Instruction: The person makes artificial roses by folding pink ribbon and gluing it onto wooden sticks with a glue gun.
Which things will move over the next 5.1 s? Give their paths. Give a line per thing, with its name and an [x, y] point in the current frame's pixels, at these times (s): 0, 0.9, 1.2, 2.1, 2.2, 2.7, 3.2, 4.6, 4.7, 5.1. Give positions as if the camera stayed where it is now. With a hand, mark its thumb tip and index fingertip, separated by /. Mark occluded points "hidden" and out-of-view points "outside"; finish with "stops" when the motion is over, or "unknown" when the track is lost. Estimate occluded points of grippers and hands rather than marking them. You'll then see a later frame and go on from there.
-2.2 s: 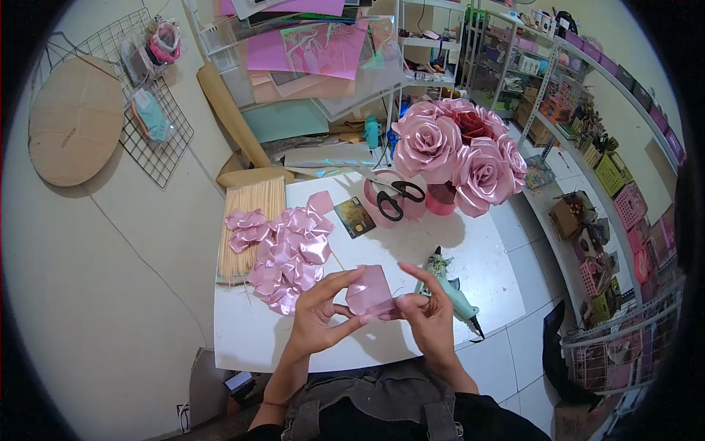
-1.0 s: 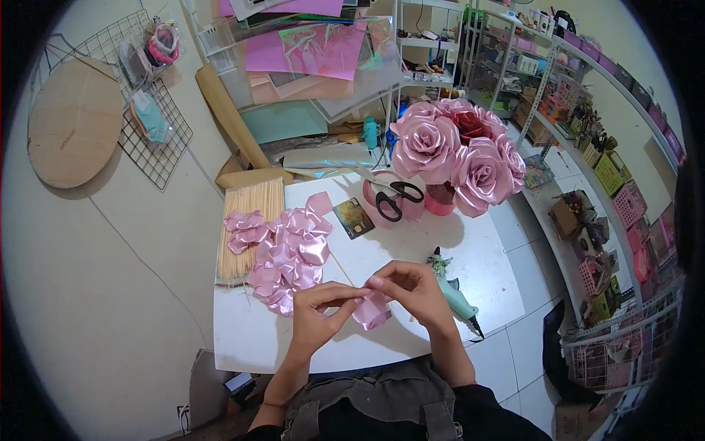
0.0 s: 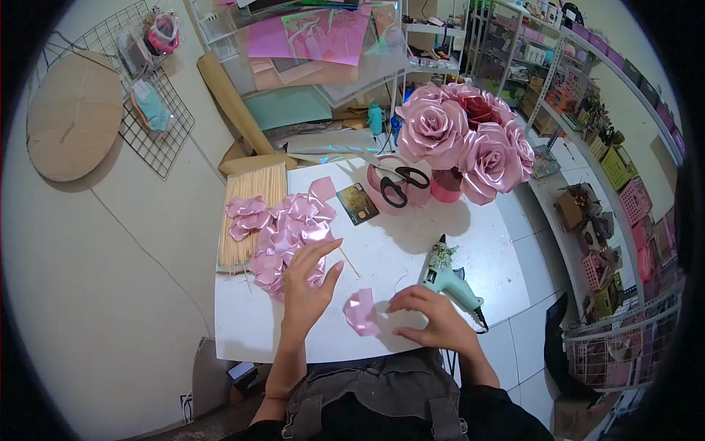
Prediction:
pink satin ribbon petal: [361, 312] [384, 286] [383, 291] [368, 303] [369, 304] [367, 287] [366, 282] [374, 291] [374, 291] [367, 284]
left hand: [338, 265]/[336, 242] [276, 319]/[271, 285] [377, 341]/[362, 272] [370, 331]/[358, 305] [371, 331]/[359, 305] [365, 317]/[348, 297] [358, 298]/[323, 276] [367, 313]/[331, 258] [368, 312]/[331, 260] [361, 308]/[334, 266]
right hand: [400, 329]/[393, 310] [411, 297]/[410, 291] [414, 313]/[412, 306] [396, 331]/[396, 317] [392, 329]/[411, 287] [381, 311]/[395, 266] [376, 302]/[393, 263] [373, 314]/[382, 263] [373, 313]/[381, 265] [370, 313]/[374, 271]

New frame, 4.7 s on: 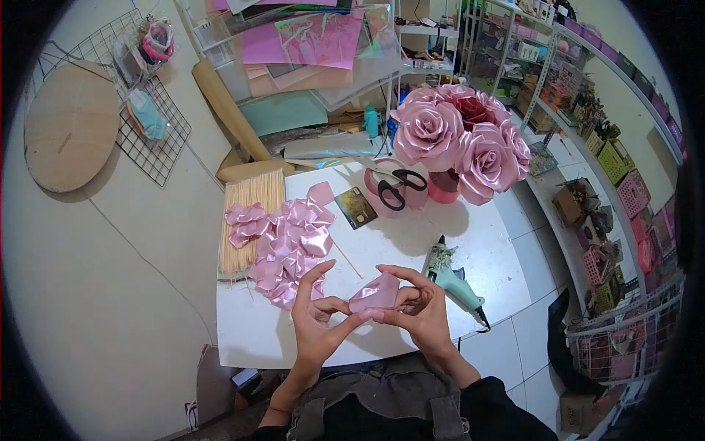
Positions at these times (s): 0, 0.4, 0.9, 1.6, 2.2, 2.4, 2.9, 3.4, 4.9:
pink satin ribbon petal: [374, 294] [367, 287] [365, 288] [369, 302] [366, 312] [365, 314] [366, 313] [365, 320] [380, 287]
left hand: [369, 315]/[331, 265] [363, 312]/[334, 271] [344, 291]/[330, 257] [353, 296]/[343, 275] [349, 302]/[360, 288] [351, 304]/[360, 292] [363, 304]/[357, 291] [360, 307]/[352, 288] [378, 307]/[372, 291]
right hand: [374, 317]/[381, 268] [372, 316]/[374, 275] [376, 317]/[374, 290] [368, 332]/[363, 291] [386, 296]/[377, 288] [377, 299]/[371, 291] [372, 310]/[372, 288] [373, 309]/[371, 287] [401, 283]/[414, 270]

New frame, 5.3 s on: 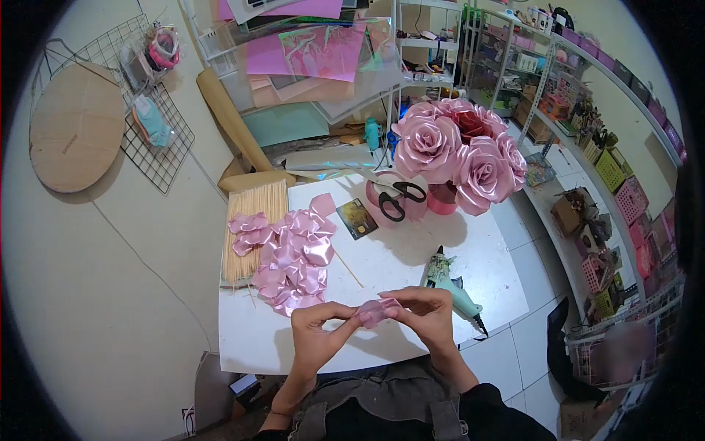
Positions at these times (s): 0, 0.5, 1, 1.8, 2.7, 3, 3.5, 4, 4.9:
pink satin ribbon petal: [376, 312] [382, 312] [380, 321] [366, 302] [274, 232] [285, 232] stops
mint green glue gun: [451, 290] [451, 290] [451, 290] [451, 290] [451, 290] [451, 290] [450, 284] [477, 262] [476, 255]
left hand: [362, 316]/[358, 310] [368, 319]/[362, 309] [355, 317]/[359, 317] [352, 304]/[347, 311] [276, 240]/[264, 220] [339, 297]/[315, 255] [381, 368]/[394, 338] [268, 286]/[264, 271] [274, 230]/[266, 216]
right hand: [386, 313]/[383, 292] [394, 314]/[397, 303] [392, 318]/[397, 307] [379, 311]/[378, 298] [389, 301]/[391, 272] [382, 284]/[332, 283] [458, 290]/[473, 267] [482, 282]/[496, 268] [548, 415]/[540, 411]

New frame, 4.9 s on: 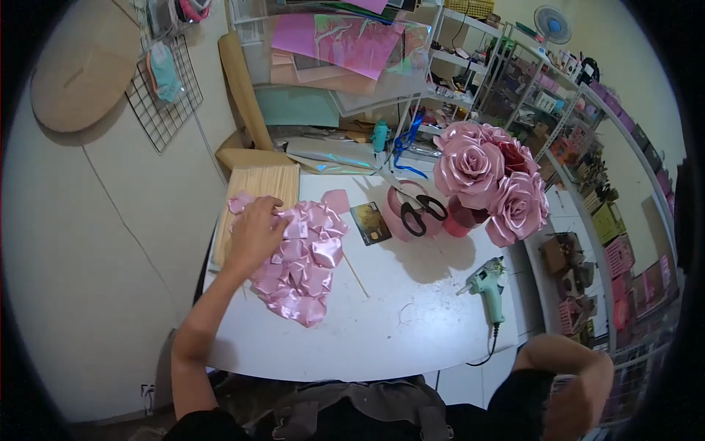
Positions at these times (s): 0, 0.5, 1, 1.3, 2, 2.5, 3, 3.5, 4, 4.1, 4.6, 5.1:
pink satin ribbon petal: [294, 225] [352, 247] [411, 267] [377, 277] [398, 289] [398, 289] hidden hidden hidden hidden hidden hidden
pink satin ribbon petal: hidden hidden hidden hidden [354, 271] [408, 277] [401, 290] [401, 290] [401, 290] [401, 290] hidden hidden
pink satin ribbon petal: hidden hidden hidden hidden hidden hidden [331, 275] [433, 287] [419, 277] [419, 277] hidden hidden
pink satin ribbon petal: hidden hidden hidden hidden hidden [340, 283] [340, 283] [340, 283] [336, 282] [335, 284] [406, 284] hidden

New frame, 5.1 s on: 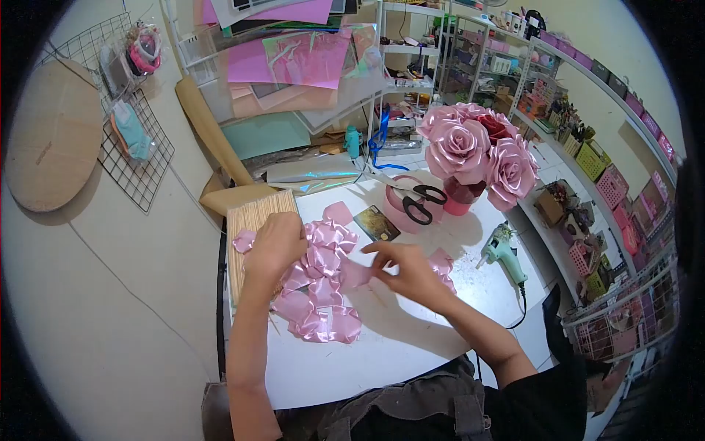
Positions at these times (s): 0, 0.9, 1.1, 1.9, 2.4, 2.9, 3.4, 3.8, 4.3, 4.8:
pink satin ribbon petal: [345, 324] [392, 306] [430, 312] [440, 325] stops
pink satin ribbon petal: [292, 304] [292, 304] [292, 304] [397, 275] [419, 286] hidden hidden hidden hidden hidden
pink satin ribbon petal: hidden hidden hidden [297, 319] [292, 321] [378, 272] [421, 280] hidden hidden hidden
pink satin ribbon petal: hidden [310, 329] [310, 329] [310, 329] [310, 329] [310, 329] [307, 321] [420, 298] hidden hidden
pink satin ribbon petal: [325, 292] [325, 292] [325, 292] [325, 292] [325, 292] [325, 292] [325, 292] [325, 292] [342, 293] [424, 289]
left hand: [296, 243]/[294, 240] [284, 241]/[279, 237] [279, 242]/[273, 238] stops
right hand: [377, 274]/[368, 253] [407, 306]/[410, 293] [419, 301]/[415, 274] [423, 284]/[413, 272] [307, 338]/[294, 315] [388, 299]/[387, 290] [308, 349]/[307, 330] [414, 307]/[418, 298] [360, 297]/[358, 276] [358, 237]/[358, 220]

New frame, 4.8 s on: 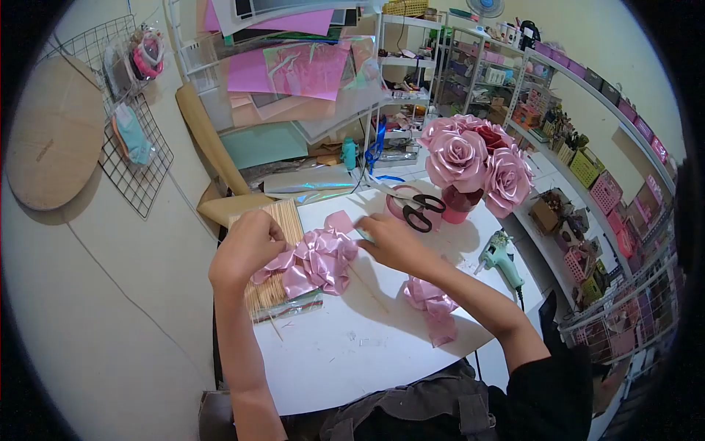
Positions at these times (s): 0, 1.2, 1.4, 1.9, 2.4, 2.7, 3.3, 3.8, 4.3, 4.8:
pink satin ribbon petal: [338, 222] [340, 228] [365, 213] hidden hidden hidden hidden hidden hidden hidden
pink satin ribbon petal: hidden [354, 278] [354, 278] [367, 273] [370, 272] [384, 270] hidden hidden hidden hidden
pink satin ribbon petal: hidden hidden hidden hidden [355, 281] [355, 281] [347, 282] [471, 318] stops
pink satin ribbon petal: hidden hidden hidden hidden hidden hidden hidden [342, 265] [371, 265] [431, 288]
right hand: [361, 243]/[360, 228] [337, 223]/[341, 217] [361, 220]/[376, 218] [377, 265]/[360, 245] [385, 259]/[367, 248] [388, 261]/[368, 249] [358, 295]/[346, 260] [417, 275]/[409, 245] [380, 253]/[366, 231] [404, 269]/[396, 252]

